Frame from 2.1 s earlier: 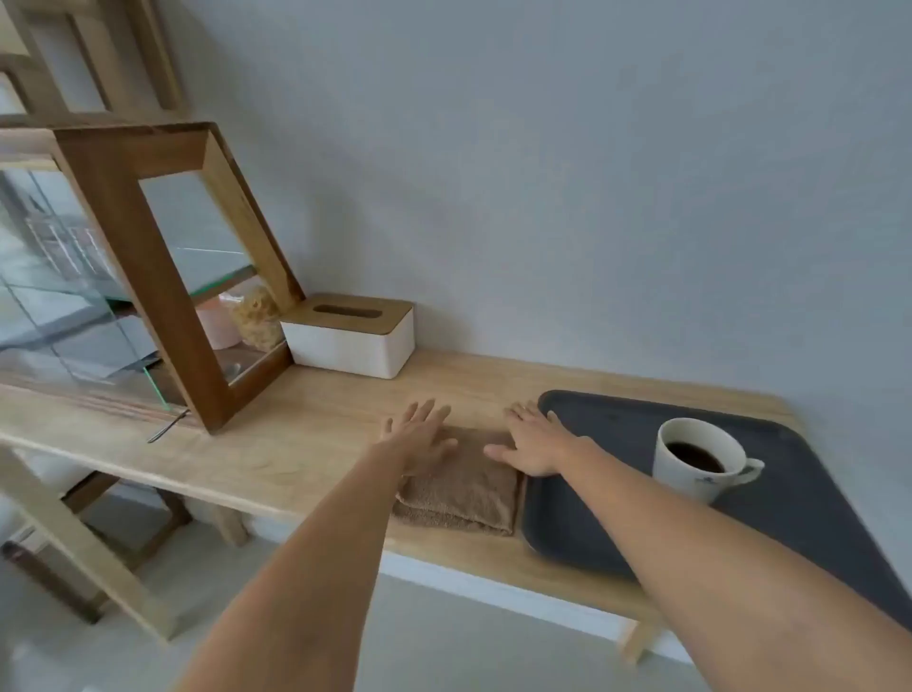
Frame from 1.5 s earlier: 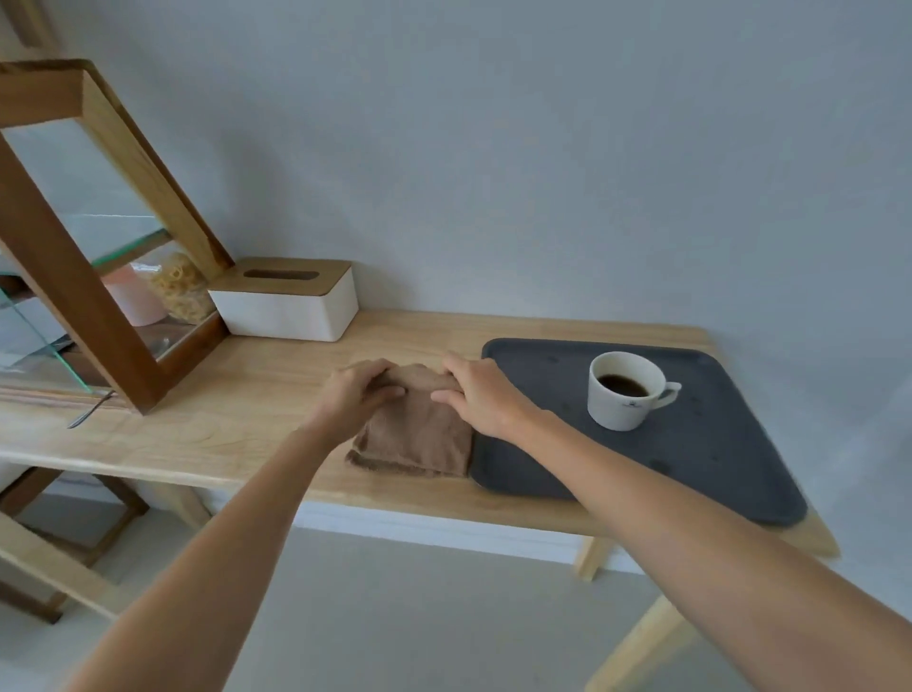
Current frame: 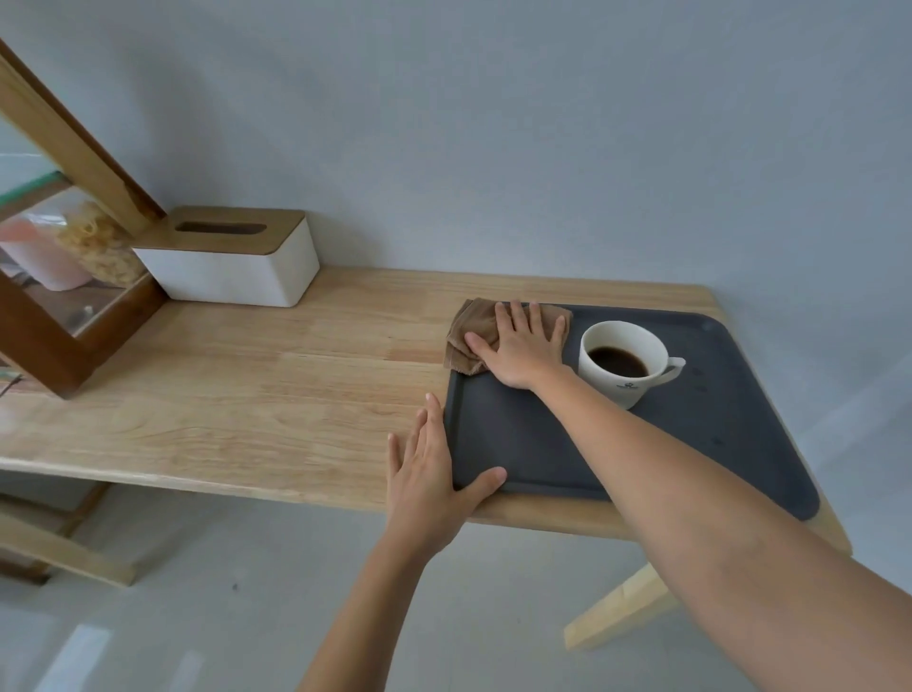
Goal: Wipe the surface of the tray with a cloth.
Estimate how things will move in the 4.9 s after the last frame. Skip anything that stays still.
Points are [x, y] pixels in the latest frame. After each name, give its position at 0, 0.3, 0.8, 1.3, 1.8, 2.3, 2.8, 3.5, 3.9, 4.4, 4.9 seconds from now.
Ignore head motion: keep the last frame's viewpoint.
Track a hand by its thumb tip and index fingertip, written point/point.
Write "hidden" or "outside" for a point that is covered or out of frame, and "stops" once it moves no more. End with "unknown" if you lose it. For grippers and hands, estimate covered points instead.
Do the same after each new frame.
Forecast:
brown cloth: [499, 331] [497, 340] [499, 394] [506, 331] [491, 390] [547, 444] [659, 460] [705, 471] stops
white coffee cup: [621, 364] [621, 364] [621, 364] [621, 364] [621, 364] [621, 364] [621, 364] [621, 364] [631, 361] [530, 318] [500, 321]
left hand: [500, 460]/[424, 389] [499, 459]/[426, 391] [510, 474]/[430, 397] [505, 468]/[439, 393] [522, 490]/[428, 395] [525, 490]/[438, 400] [521, 485]/[436, 400] [616, 408]/[567, 345] [648, 391]/[620, 344] [530, 340]/[509, 299] [503, 348]/[473, 304]
right hand: [470, 333]/[502, 305] [474, 347]/[487, 320] [477, 402]/[486, 362] [454, 333]/[491, 295] [466, 397]/[465, 365] [552, 467]/[540, 446] [675, 482]/[637, 446] [708, 412]/[711, 358] [674, 398]/[681, 355] [555, 345]/[558, 310] [534, 355]/[542, 307]

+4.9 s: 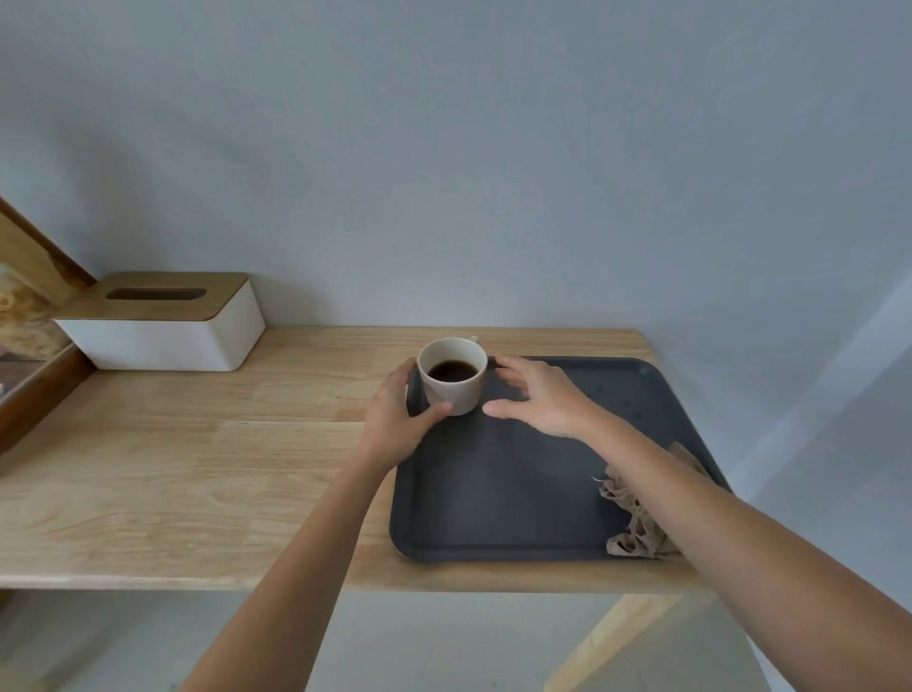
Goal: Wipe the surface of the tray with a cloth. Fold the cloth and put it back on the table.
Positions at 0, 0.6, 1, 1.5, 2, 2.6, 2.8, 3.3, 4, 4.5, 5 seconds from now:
brown cloth: [648, 511] [571, 469] [540, 419] [576, 419] [613, 505] [652, 510] [635, 451] [589, 496] [626, 464] [438, 446] [329, 429]
left hand: [453, 406]/[423, 362] [491, 480]/[407, 431] [485, 476]/[402, 432] [488, 475]/[407, 429] [489, 479]/[407, 432] [486, 478]/[406, 433] [487, 477]/[407, 430] [485, 477]/[407, 431] [626, 481]/[615, 441] [424, 452]/[428, 440] [286, 445]/[263, 434]
right hand: [485, 411]/[490, 361] [521, 441]/[540, 400] [503, 389]/[514, 363] [557, 380]/[557, 362] [590, 464]/[576, 433] [625, 474]/[609, 442] [616, 409]/[613, 392] [569, 448]/[567, 420] [635, 422]/[622, 374] [451, 399]/[420, 365] [341, 418]/[330, 411]

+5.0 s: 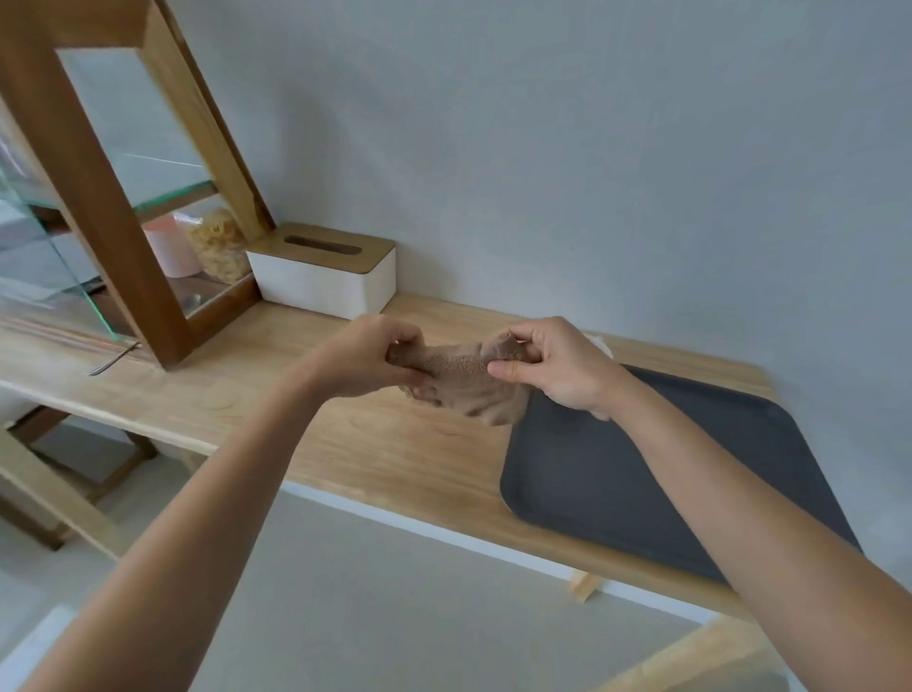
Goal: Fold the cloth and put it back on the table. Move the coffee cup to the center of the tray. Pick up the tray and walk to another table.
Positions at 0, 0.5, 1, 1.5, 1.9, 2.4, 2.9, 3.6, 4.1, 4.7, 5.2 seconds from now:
brown cloth: [470, 380] [437, 436] [437, 436] [437, 436] [437, 436] [437, 436] [437, 436] [437, 436] [437, 436] hidden hidden
white coffee cup: [598, 347] [598, 347] [598, 347] [570, 365] [640, 400] [669, 429] [657, 428] [656, 433] [812, 470] outside hidden
dark gray tray: [663, 464] [663, 464] [663, 464] [663, 464] [663, 464] [663, 464] [663, 464] [665, 475] [798, 512] outside hidden
left hand: [431, 385]/[414, 371] [422, 401]/[420, 354] [466, 408]/[462, 349] [551, 389]/[549, 349] [620, 420]/[620, 378] [642, 448]/[661, 404] [607, 439]/[619, 393] [523, 411]/[520, 403] [655, 398]/[659, 387] outside outside
right hand: [488, 371]/[480, 362] [466, 426]/[479, 377] [558, 391]/[567, 367] [566, 397]/[593, 360] [633, 433]/[672, 406] [658, 461]/[718, 441] [680, 469]/[720, 445] [849, 527]/[835, 495] outside unknown

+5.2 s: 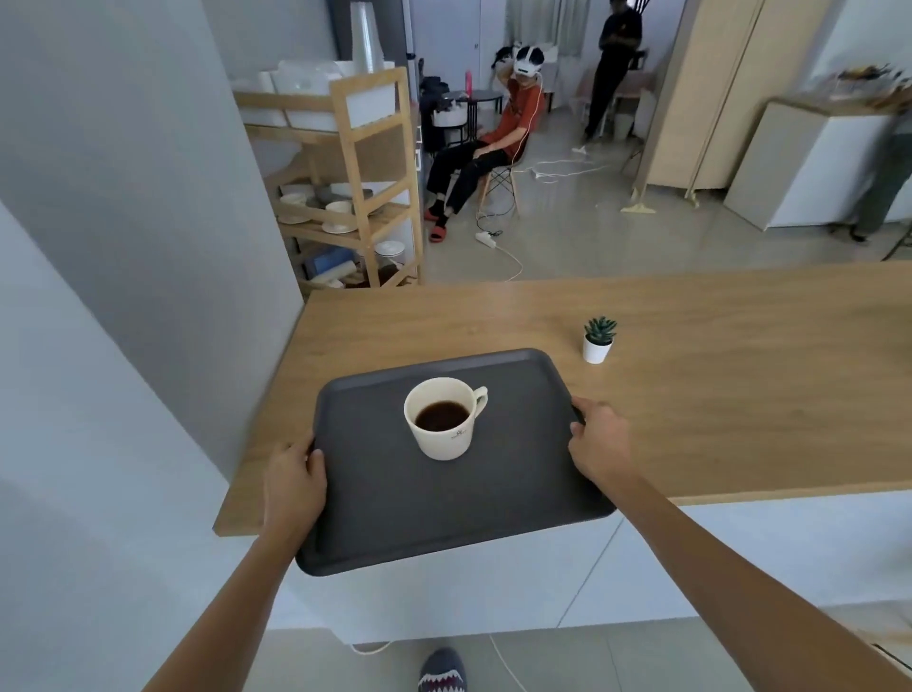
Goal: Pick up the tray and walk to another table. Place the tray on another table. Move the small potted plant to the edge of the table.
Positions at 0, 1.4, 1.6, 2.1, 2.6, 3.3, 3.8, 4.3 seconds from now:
white coffee cup: [442, 418] [478, 343] [479, 342] [483, 341] [483, 341] [483, 341] [483, 341] hidden
dark gray tray: [447, 457] [479, 368] [479, 368] [476, 388] [478, 399] stops
small succulent in white pot: [598, 341] [598, 341] [598, 341] [598, 341] [598, 341] [588, 311] [408, 265] [330, 279]
left hand: [311, 453]/[317, 437] [452, 356]/[459, 352] [453, 353]/[461, 347] [410, 382]/[395, 369] [413, 363]/[393, 347] [575, 301]/[585, 310] [390, 253]/[405, 261] [315, 271]/[330, 279]
right hand: [580, 425]/[567, 401] [524, 357]/[506, 344] [525, 360]/[508, 348] [567, 387]/[565, 361] [579, 377]/[574, 364] [609, 326]/[598, 318] [429, 273]/[416, 269] [346, 286]/[339, 282]

